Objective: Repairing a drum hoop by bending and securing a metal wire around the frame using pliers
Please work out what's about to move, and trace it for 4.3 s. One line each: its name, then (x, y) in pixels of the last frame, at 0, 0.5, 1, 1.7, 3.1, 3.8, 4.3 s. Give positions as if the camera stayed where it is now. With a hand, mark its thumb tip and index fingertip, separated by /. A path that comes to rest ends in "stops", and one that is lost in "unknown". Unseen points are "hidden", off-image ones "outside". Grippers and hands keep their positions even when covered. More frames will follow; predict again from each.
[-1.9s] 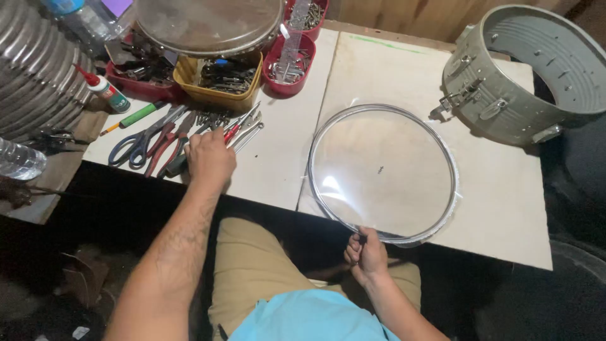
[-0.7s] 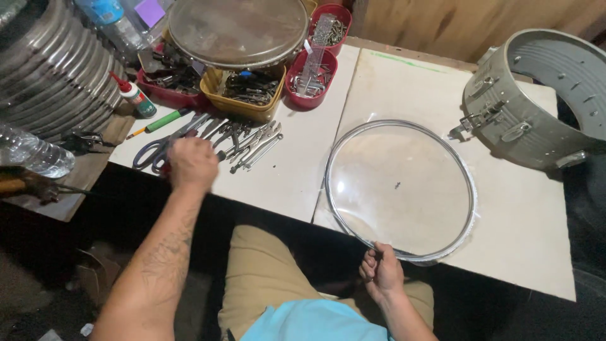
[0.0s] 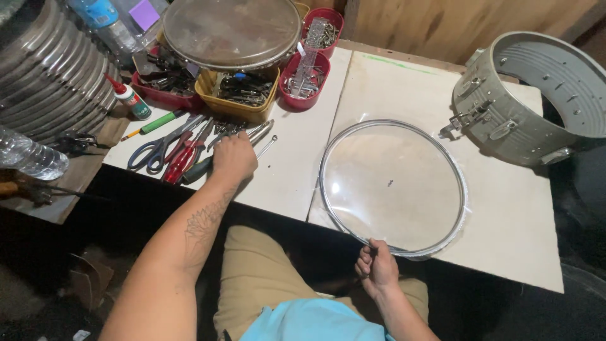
silver locking pliers: (256, 135) (227, 123) (311, 217) (345, 254) (282, 186) stops
left hand: (244, 153)/(241, 142) (229, 163)/(231, 146) (275, 241)/(312, 210) (332, 289)/(345, 241) (268, 198)/(269, 196) (262, 223)/(261, 202) (257, 220)/(253, 208)

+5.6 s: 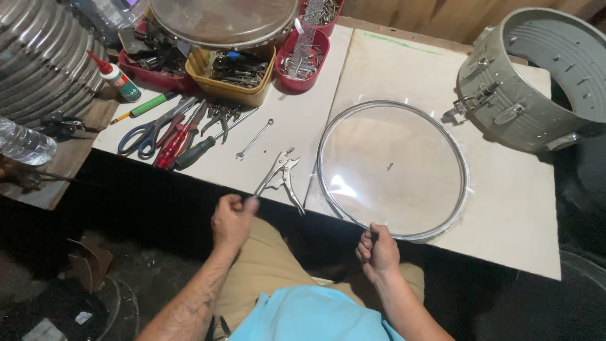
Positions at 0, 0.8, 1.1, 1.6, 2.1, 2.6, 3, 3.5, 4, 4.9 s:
silver locking pliers: (281, 174) (281, 175) (282, 175) (282, 175) (281, 188) (286, 215) (327, 245) (330, 242) (345, 248) (343, 247)
left hand: (253, 202)/(239, 199) (238, 199)/(259, 215) (251, 200)/(253, 208) (253, 217)/(252, 207) (265, 205)/(265, 209) (291, 242)/(300, 211) (303, 244)/(341, 242) (323, 282)/(336, 247) (333, 286)/(350, 238) (333, 284)/(349, 235)

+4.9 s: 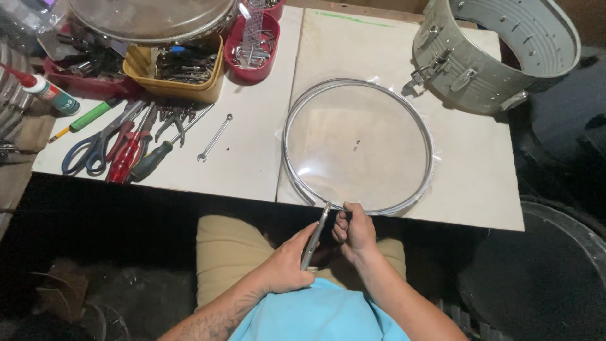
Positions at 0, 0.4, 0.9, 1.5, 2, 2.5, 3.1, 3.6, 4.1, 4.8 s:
silver locking pliers: (316, 235) (318, 235) (317, 235) (317, 237) (295, 235) (231, 162) (227, 161) (227, 164) (229, 164) (252, 205)
left hand: (310, 274)/(322, 221) (311, 273)/(322, 221) (312, 271)/(329, 226) (310, 273)/(331, 235) (286, 271)/(300, 251) (225, 175)/(228, 186) (210, 198)/(201, 193) (196, 192)/(207, 205) (216, 193)/(217, 198) (261, 247)/(269, 223)

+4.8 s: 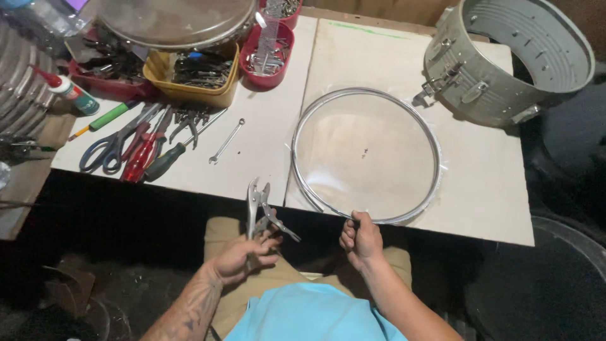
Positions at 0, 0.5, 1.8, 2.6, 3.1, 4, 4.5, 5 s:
silver locking pliers: (260, 209) (315, 235) (324, 244) stops
left hand: (268, 251)/(277, 227) (301, 283)/(325, 245) (313, 283)/(328, 235) (312, 281)/(330, 256) (312, 281)/(331, 246) (313, 284)/(332, 243) (312, 283)/(334, 255) (314, 283)/(331, 246)

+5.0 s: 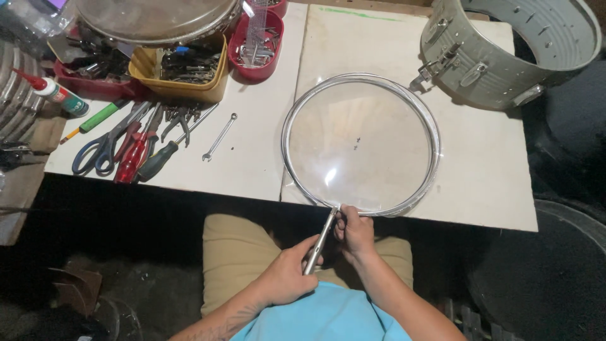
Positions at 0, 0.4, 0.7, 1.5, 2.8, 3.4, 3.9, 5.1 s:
left hand: (311, 278)/(328, 239) (312, 277)/(329, 237) (312, 276)/(331, 242) (314, 273)/(334, 250) (314, 275)/(330, 258) (309, 276)/(323, 235) (311, 278)/(329, 240) (313, 272)/(331, 235)

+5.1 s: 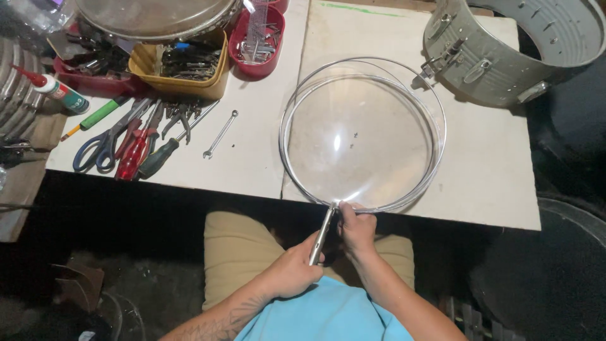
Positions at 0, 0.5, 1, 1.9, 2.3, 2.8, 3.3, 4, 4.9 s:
silver locking pliers: (323, 233) (323, 234) (324, 234) (321, 230) (317, 221) (291, 211) (234, 154) (231, 164) (231, 164)
left hand: (314, 270)/(332, 233) (313, 272)/(331, 248) (315, 267)/(329, 253) (321, 258)/(327, 235) (314, 245)/(315, 237) (292, 235)/(286, 217) (248, 180)/(241, 163) (281, 189)/(279, 177) (290, 141)/(276, 141)
right hand: (342, 201)/(342, 218) (341, 200)/(344, 216) (341, 202)/(342, 215) (352, 218)/(343, 232) (327, 258)/(331, 248) (355, 224)/(354, 225) (359, 208)/(361, 205) (342, 217)/(343, 213) (428, 146)/(440, 146)

